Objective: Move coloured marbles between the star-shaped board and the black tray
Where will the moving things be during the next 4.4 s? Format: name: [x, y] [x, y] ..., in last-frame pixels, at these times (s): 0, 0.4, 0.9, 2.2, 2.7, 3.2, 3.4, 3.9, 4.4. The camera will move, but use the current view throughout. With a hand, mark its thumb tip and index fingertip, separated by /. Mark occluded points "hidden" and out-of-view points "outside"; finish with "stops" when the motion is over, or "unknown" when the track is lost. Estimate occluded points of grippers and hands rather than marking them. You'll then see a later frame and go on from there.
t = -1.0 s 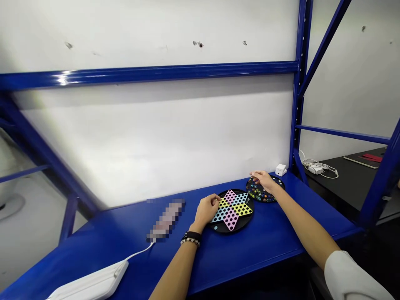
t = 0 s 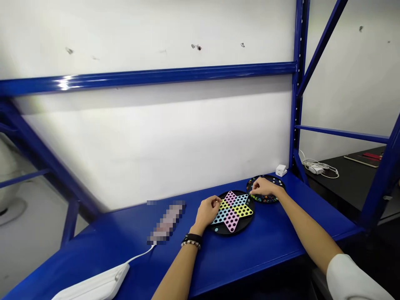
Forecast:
light blue marble: [252, 193] [243, 200] [241, 199] hidden hidden hidden hidden hidden hidden
light blue marble: hidden hidden hidden hidden [279, 180] [270, 182] [267, 183] [247, 202] [246, 197]
right hand: [252, 194]/[255, 195] [244, 204]/[245, 202] [242, 202]/[243, 202] [279, 181]/[278, 180] [279, 182]/[278, 179] unknown

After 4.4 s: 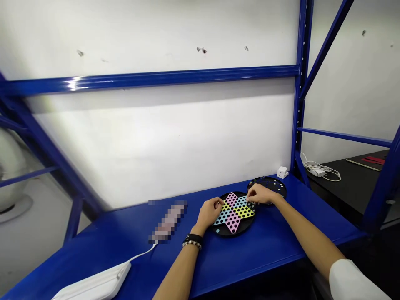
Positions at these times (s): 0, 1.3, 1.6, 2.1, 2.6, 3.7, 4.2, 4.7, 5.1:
right hand: [249, 200]/[249, 202] [271, 191]/[271, 191] [272, 190]/[269, 192] [271, 204]/[268, 201] [264, 179]/[268, 183] [263, 200]/[263, 195] [264, 199]/[263, 196] [264, 198]/[264, 196] [263, 175]/[265, 179]

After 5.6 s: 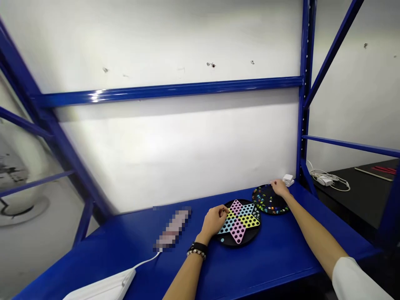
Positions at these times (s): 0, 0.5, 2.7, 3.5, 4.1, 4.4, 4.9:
left hand: [225, 212]/[228, 214] [225, 212]/[228, 214] [241, 201]/[246, 203] [222, 201]/[226, 201] stops

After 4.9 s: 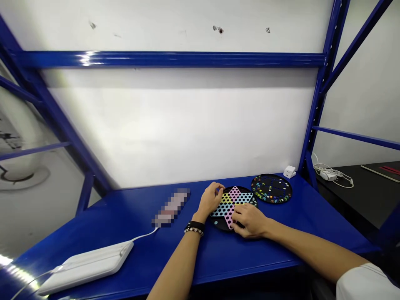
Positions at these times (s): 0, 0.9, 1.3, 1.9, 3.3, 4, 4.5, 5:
handful of blue marbles: hidden hidden hidden [272, 185] hidden [287, 176] hidden hidden
right hand: [231, 225]/[235, 223] [267, 186]/[262, 184] [263, 195]/[264, 197] [267, 178]/[273, 184] [274, 199]/[277, 199] [285, 166]/[286, 171] [283, 193]/[295, 192] [281, 195]/[284, 192]

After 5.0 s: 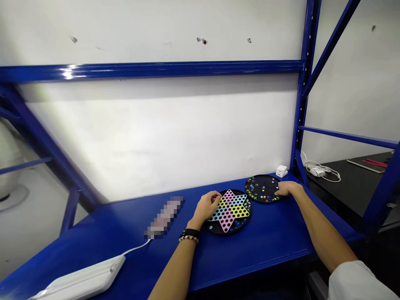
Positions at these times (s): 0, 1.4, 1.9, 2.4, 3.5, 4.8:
handful of blue marbles: hidden [271, 180] hidden hidden [252, 179] hidden
right hand: [274, 194]/[278, 191] [267, 174]/[268, 177] [251, 183]/[251, 184] [253, 189]/[250, 182] [248, 176]/[248, 180] [245, 179]/[244, 180]

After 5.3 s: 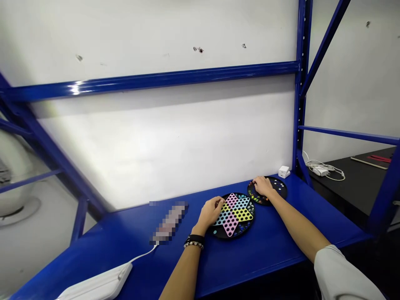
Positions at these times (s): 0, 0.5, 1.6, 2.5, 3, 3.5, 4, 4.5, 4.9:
handful of red and orange marbles: [254, 182] [258, 175] hidden hidden [264, 187] [269, 195] [265, 198] [266, 181] [269, 180]
right hand: [255, 184]/[253, 184] [258, 174]/[255, 176] [250, 179]/[251, 181] [260, 197]/[263, 197] [259, 186]/[267, 192] [269, 199]/[271, 198] [266, 204]/[268, 202] [264, 178]/[265, 182] [267, 171]/[267, 180]

